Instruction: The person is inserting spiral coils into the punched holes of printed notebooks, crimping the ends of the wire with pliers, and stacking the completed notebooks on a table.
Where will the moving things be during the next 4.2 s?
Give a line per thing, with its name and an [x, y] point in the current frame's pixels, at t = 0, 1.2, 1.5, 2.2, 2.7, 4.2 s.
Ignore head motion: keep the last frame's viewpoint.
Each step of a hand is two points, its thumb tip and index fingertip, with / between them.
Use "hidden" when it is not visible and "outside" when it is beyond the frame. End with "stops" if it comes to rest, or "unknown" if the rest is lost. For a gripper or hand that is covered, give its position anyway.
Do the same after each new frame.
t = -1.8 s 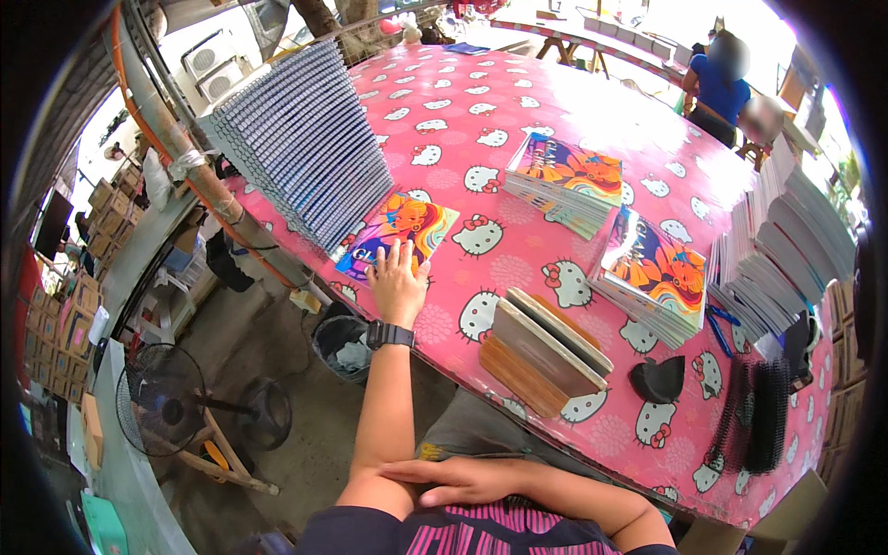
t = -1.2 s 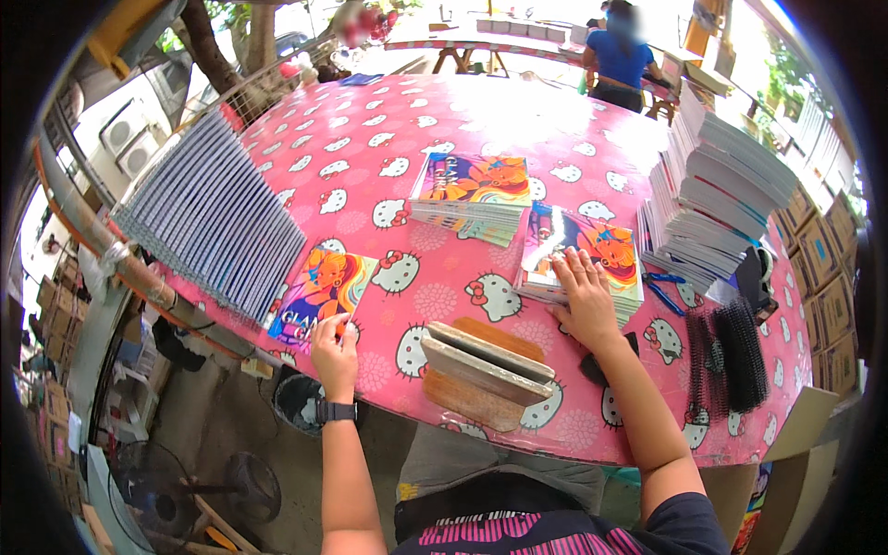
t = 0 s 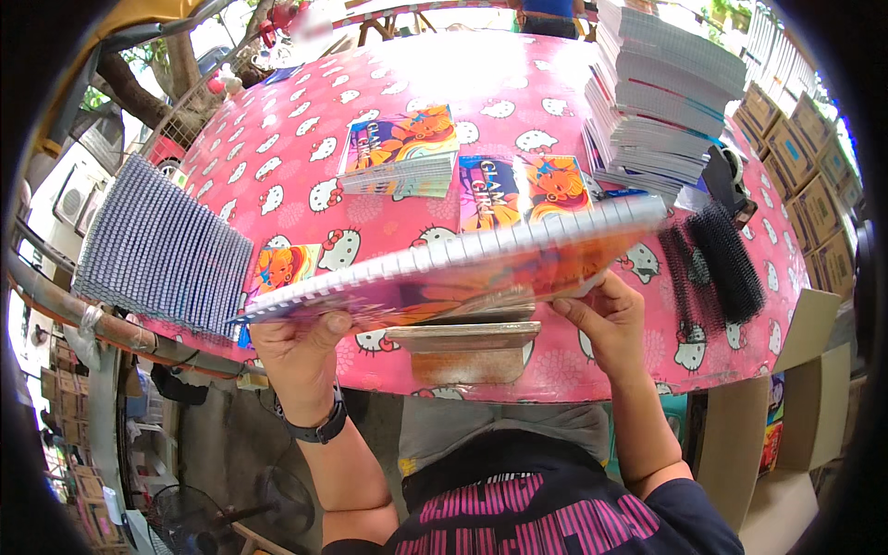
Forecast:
Glam Girl notebook: [451, 277] [432, 329] [432, 329] [432, 329] [432, 329] [441, 321]
stack of Glam Girl notebooks: [400, 150] [404, 152] [396, 157] [394, 156] [398, 153] [532, 177]
black rubber pad: [562, 294] [562, 294] [562, 294] [562, 294] [562, 294] [601, 299]
left hand: [343, 321]/[315, 282] [345, 159]/[340, 172] [339, 145]/[346, 172] [339, 135]/[354, 165] [358, 144]/[364, 161] [266, 277]/[291, 243]
right hand: [554, 313]/[557, 281] [442, 137]/[470, 123] [434, 157]/[458, 135] [434, 157]/[456, 134] [433, 156]/[457, 137] [608, 291]/[616, 271]

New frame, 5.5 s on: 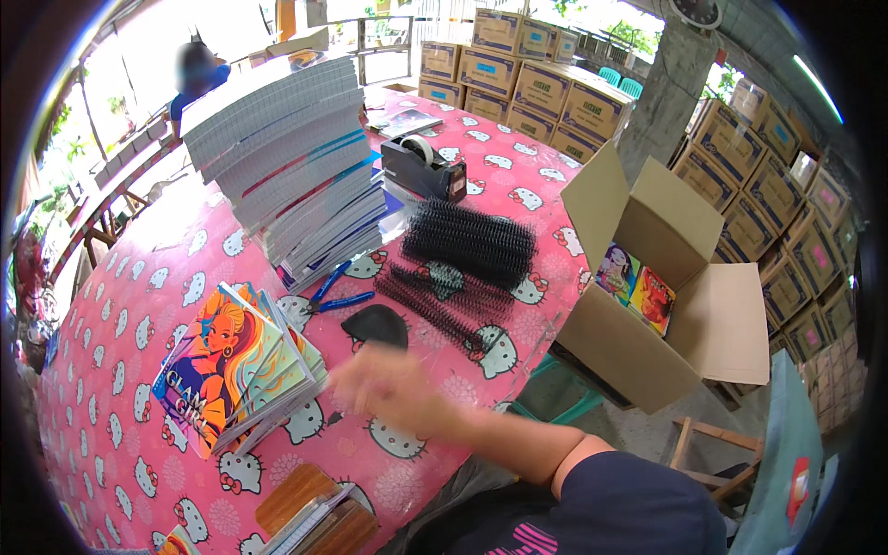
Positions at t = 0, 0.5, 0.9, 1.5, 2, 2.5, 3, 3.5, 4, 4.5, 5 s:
Glam Girl notebook: [308, 520] [308, 520] [308, 520] [286, 536] [280, 543] [280, 544] [270, 547] [270, 544] outside [273, 546] [277, 543]
black rubber pad: [376, 327] [376, 327] [376, 327] [376, 327] [376, 327] [376, 327] [376, 327] [376, 327] [356, 330] [365, 328] [358, 394]
black spiral coil: hidden [428, 293] [400, 299] [315, 522] [329, 527] [326, 492] [355, 476] [353, 489] [375, 489] [384, 483] [376, 478]
left hand: outside outside/[216, 554] outside/[213, 553] outside outside [308, 530]/[294, 522] [319, 524]/[303, 518] [322, 524]/[301, 517] [324, 526]/[311, 522] [313, 525]/[305, 516] [311, 526]/[300, 516]
right hand: [350, 395]/[338, 379] [435, 290]/[436, 279] [415, 315]/[400, 287] [338, 532]/[303, 515] [329, 521]/[297, 514] [330, 502]/[299, 479] [355, 488]/[322, 478] [360, 503]/[320, 496] [356, 382]/[332, 332] [380, 366]/[361, 326] [367, 401]/[356, 373]

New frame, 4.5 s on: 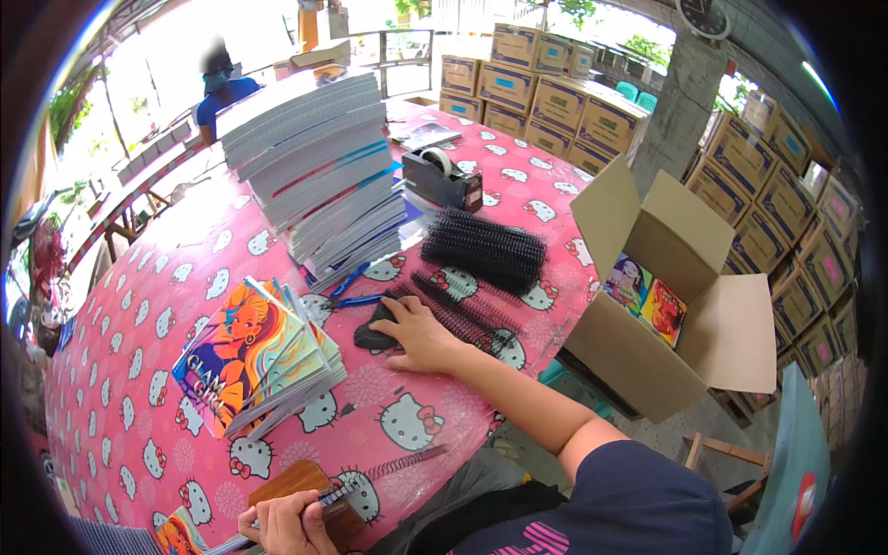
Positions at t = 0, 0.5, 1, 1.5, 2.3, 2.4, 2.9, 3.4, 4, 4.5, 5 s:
black rubber pad: [380, 329] [370, 391] [333, 451] [335, 460] [297, 502] [291, 482] [274, 498] [257, 520] [241, 506] [225, 514] [219, 530]
black spiral coil: [388, 468] [381, 464] [397, 462] [386, 477] [343, 490] [351, 481] [351, 479] [335, 488] [317, 499] [304, 510] [299, 514]
left hand: [317, 503]/[310, 495] [315, 505]/[305, 495] [310, 506]/[305, 498] [307, 508]/[301, 500] [300, 523]/[245, 505] [301, 522]/[245, 505] [277, 528]/[239, 515] [262, 535]/[218, 521] [223, 550]/[195, 540] [213, 552]/[197, 542] [208, 554]/[202, 544]
right hand: [393, 364]/[376, 326] [378, 397]/[369, 370] [347, 460]/[326, 450] [340, 446]/[323, 461] [301, 501]/[291, 485] [297, 493]/[292, 476] [290, 506]/[281, 484] [269, 526]/[264, 509] [252, 531]/[251, 509] [238, 530]/[236, 508] [228, 544]/[225, 529]

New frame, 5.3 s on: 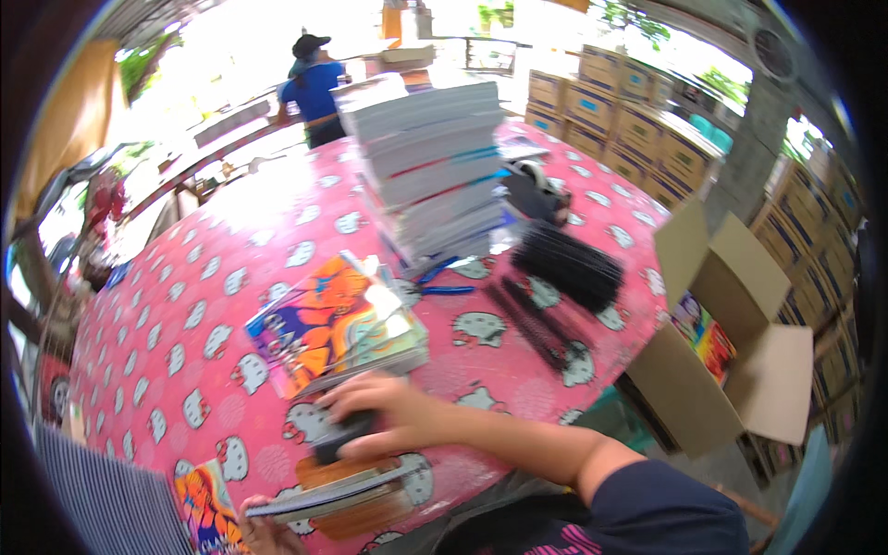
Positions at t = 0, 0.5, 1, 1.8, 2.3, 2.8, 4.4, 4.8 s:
Glam Girl notebook: [326, 497] [372, 496] [378, 509] [179, 536] [230, 515] [217, 516] stops
Glam Girl notebook: hidden [313, 325] [313, 325] [313, 325] [313, 325] [359, 295] [319, 493] [319, 493]
black rubber pad: [344, 436] [466, 380] stops
black spiral coil: [333, 493] [393, 480] [413, 487] [165, 500] [264, 492] hidden [245, 505] [245, 505]
left hand: [247, 512]/[249, 502] [355, 516]/[329, 508] [377, 518]/[357, 518] unknown
right hand: [355, 456]/[343, 421] [423, 496]/[395, 471] [382, 540]/[331, 518] [483, 336]/[470, 320] [442, 333]/[436, 321] [417, 272]/[423, 263] [523, 322]/[527, 300] [530, 314]/[525, 294]

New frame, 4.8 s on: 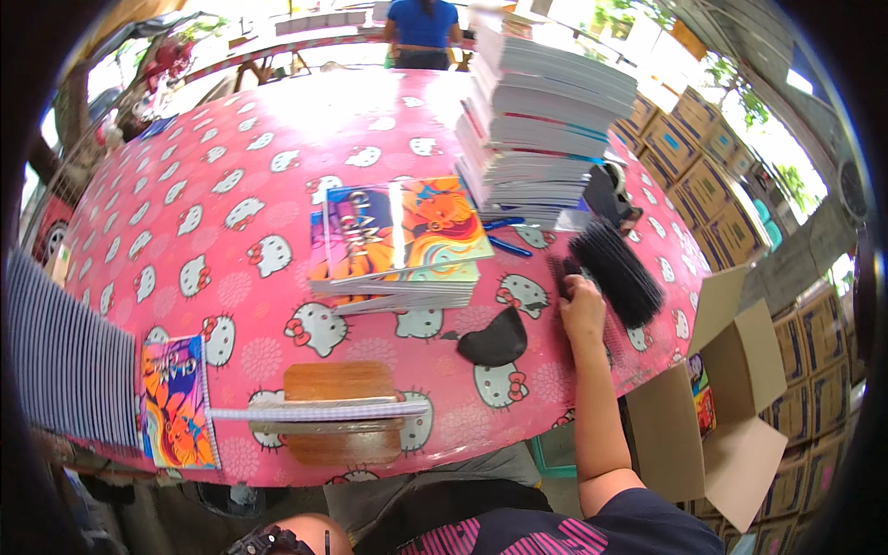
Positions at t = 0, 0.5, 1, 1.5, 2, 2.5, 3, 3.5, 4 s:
Glam Girl notebook: [319, 412] [319, 412] [319, 412] [319, 412] [319, 412] [304, 409] [300, 405] [300, 406] [307, 415]
black spiral coil: [573, 277] [600, 283] [498, 342] [455, 337] [451, 365] [440, 390] [432, 397] [425, 403] [446, 409]
left hand: outside [205, 493]/[194, 472] [222, 428]/[197, 404] [449, 432]/[387, 367] [419, 411]/[367, 360] [387, 419]/[387, 397] [383, 419]/[387, 406] [386, 421]/[378, 419] [408, 430]/[401, 410]
right hand: [565, 300]/[567, 280] [595, 284]/[590, 253] [469, 366]/[458, 337] [464, 363]/[450, 340] [459, 380]/[440, 355] [441, 399]/[422, 378] [432, 408]/[415, 388] [438, 423]/[409, 399] [443, 416]/[416, 357]

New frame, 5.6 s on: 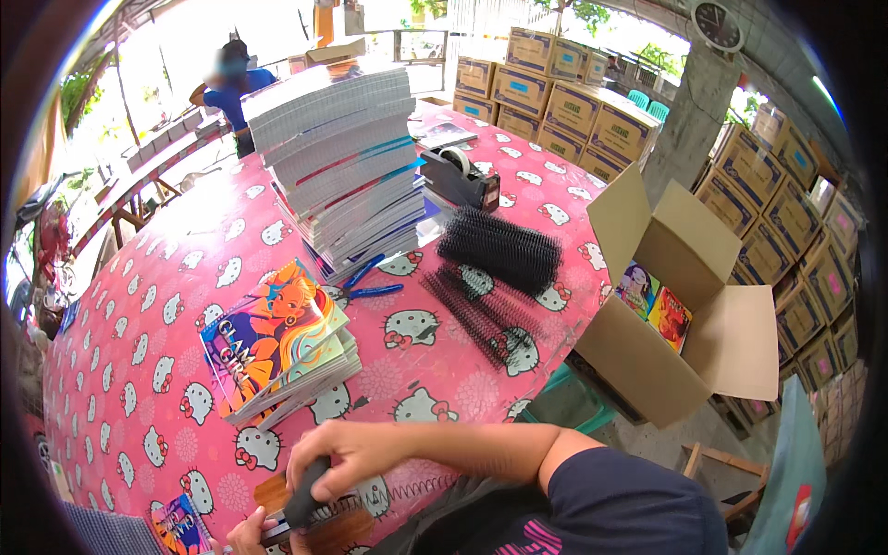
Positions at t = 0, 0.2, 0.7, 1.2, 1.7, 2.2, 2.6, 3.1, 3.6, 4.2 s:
Glam Girl notebook: [294, 522] [287, 529] [291, 523] [274, 520] [281, 509] [295, 498] [298, 484] [297, 523] stops
black rubber pad: [307, 493] [308, 506] [275, 495] [268, 471] [248, 498] [237, 518] [277, 452] [250, 499] stops
black spiral coil: [382, 495] [386, 488] [364, 484] [346, 481] [304, 494] [310, 488] [304, 484] [299, 528] [301, 529] [314, 522]
left hand: [294, 523]/[259, 509] [299, 526]/[252, 509] [278, 529]/[224, 515] [237, 541]/[181, 539] [247, 535]/[208, 524] [243, 532]/[221, 522] [248, 525]/[225, 514] [286, 541]/[264, 539] [288, 543]/[265, 539] [287, 536]/[269, 535]
right hand: [322, 502]/[306, 487] [321, 504]/[306, 496] [294, 503]/[293, 489] [283, 477]/[266, 460] [268, 498]/[248, 487] [262, 513]/[243, 513] [291, 475]/[276, 458] [321, 550]/[270, 531] [304, 543]/[262, 527] [301, 541]/[254, 522]

